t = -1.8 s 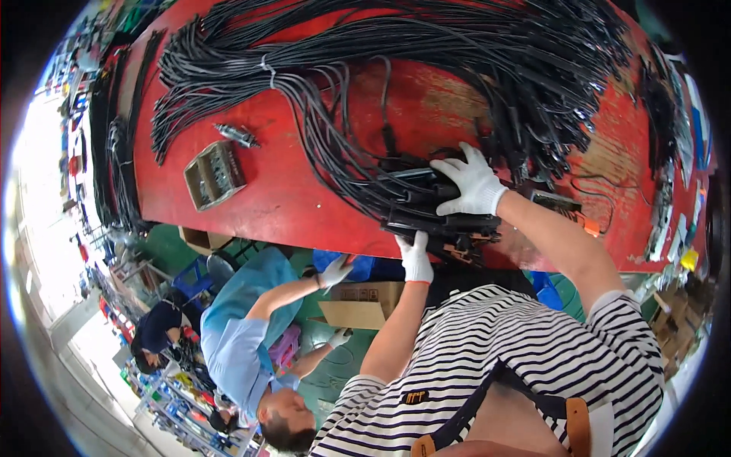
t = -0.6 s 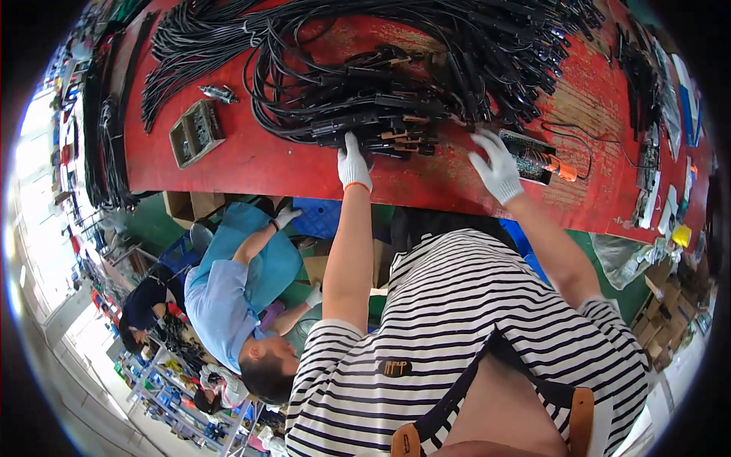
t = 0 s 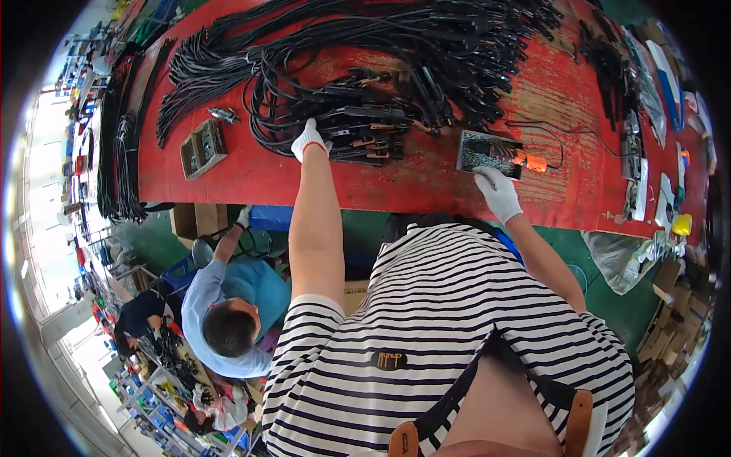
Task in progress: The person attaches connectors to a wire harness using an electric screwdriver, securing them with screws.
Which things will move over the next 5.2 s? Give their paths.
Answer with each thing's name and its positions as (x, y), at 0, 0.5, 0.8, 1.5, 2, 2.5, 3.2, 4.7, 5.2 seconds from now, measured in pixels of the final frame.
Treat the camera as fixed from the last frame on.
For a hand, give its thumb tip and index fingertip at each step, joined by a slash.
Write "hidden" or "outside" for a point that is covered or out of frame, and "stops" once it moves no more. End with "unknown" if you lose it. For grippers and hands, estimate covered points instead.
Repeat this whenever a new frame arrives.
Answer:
orange and black electric screwdriver: (514, 157) (514, 157) (514, 157) (514, 157) (514, 157) (514, 157) (521, 154) (494, 136) (476, 149)
black electrode holder with cable: (337, 135) (344, 125) (341, 143) (362, 164) (364, 169) (366, 187) (355, 188) (360, 196) (361, 194)
left hand: (312, 117)/(312, 129) (308, 110)/(316, 115) (305, 119)/(317, 128) (343, 149)/(350, 148) (368, 165)/(372, 171) (368, 178)/(386, 179) (350, 186)/(356, 178) (354, 194)/(360, 186) (345, 196)/(362, 187)
right hand: (478, 179)/(476, 172) (467, 168)/(465, 163) (396, 164)/(399, 136) (393, 189)/(388, 178) (392, 194)/(387, 164) (395, 206)/(388, 185) (512, 140)/(511, 144) (495, 114)/(495, 101) (475, 123)/(479, 113)

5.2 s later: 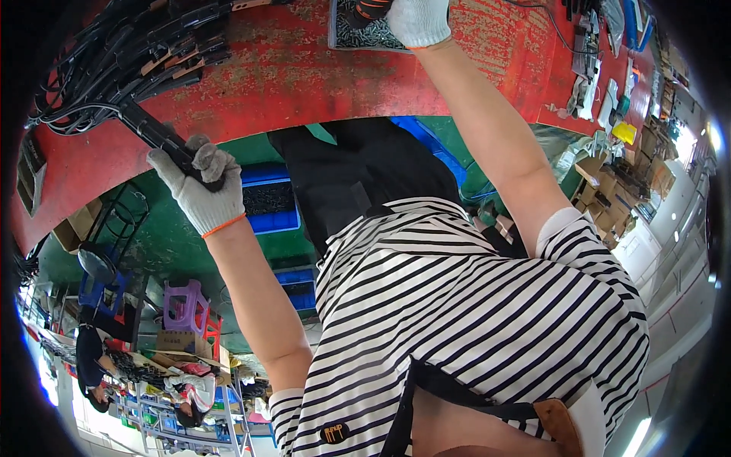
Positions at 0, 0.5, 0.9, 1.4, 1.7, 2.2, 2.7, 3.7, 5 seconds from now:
orange and black electric screwdriver: (375, 7) (375, 7) outside outside (174, 31) (171, 38) (178, 40) (188, 21) hidden
black electrode holder with cable: (171, 143) (172, 147) (156, 152) (102, 211) (87, 243) (81, 247) (79, 268) (85, 247) (89, 261)
left hand: (147, 160)/(170, 129) (149, 156)/(169, 125) (153, 150)/(168, 125) (146, 158)/(184, 140) (144, 158)/(183, 147) (135, 161)/(179, 143) (139, 158)/(164, 131) (155, 156)/(170, 143) (147, 151)/(179, 142)

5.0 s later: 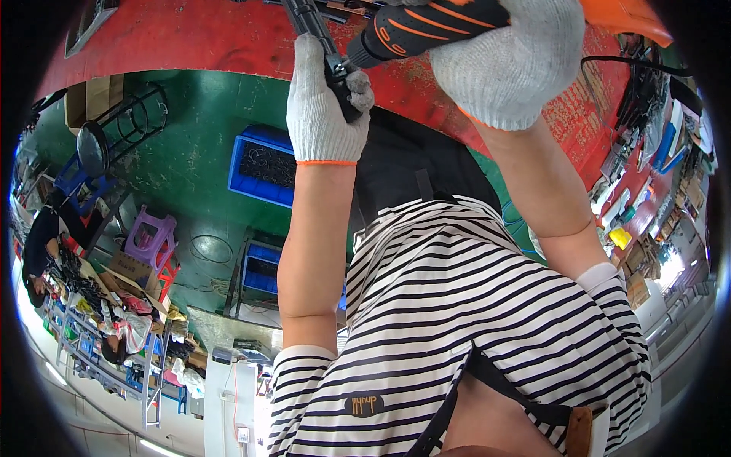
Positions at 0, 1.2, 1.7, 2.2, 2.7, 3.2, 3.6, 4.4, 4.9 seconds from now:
orange and black electric screwdriver: hidden (566, 67) (581, 95) (569, 93) (539, 39) (436, 42) (472, 78) (507, 98) (508, 102)
black electrode holder with cable: (323, 48) (218, 92) (253, 58) (295, 40) stops
black electrode holder with cable: hidden hidden hidden outside outside (274, 6) (301, 17) (393, 42) (415, 58)
left hand: (298, 42)/(330, 58) (213, 94)/(220, 85) (254, 52)/(252, 51) outside outside outside outside (360, 4)/(372, 7) (418, 44)/(415, 51)

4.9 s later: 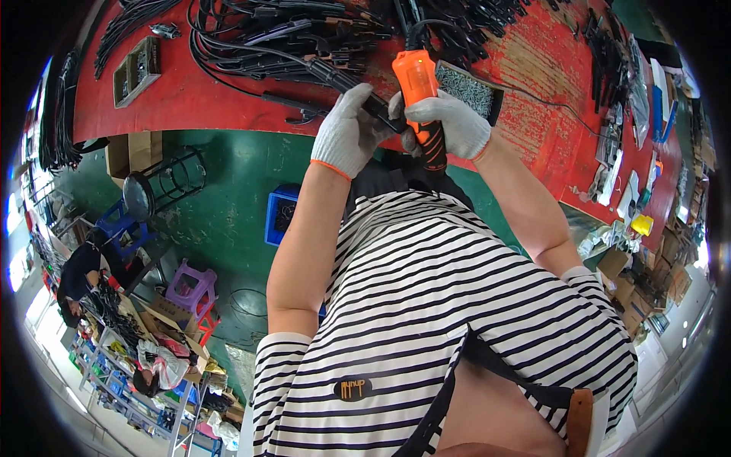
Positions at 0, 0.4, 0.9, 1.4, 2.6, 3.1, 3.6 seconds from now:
orange and black electric screwdriver: (423, 105) (514, 83) (497, 74) (473, 74) (508, 67) (454, 65) hidden
black electrode holder with cable: (363, 98) (353, 102) (349, 114) stops
left hand: (368, 90)/(369, 95) (351, 92)/(356, 89) (340, 107)/(349, 97) (331, 109)/(349, 106) (323, 108)/(355, 118) (329, 112)/(358, 122) (333, 109)/(363, 119)
right hand: (409, 112)/(393, 109) (506, 73)/(490, 64) (493, 58)/(497, 51) (475, 56)/(482, 45) (513, 50)/(510, 40) (478, 38)/(461, 16) unknown

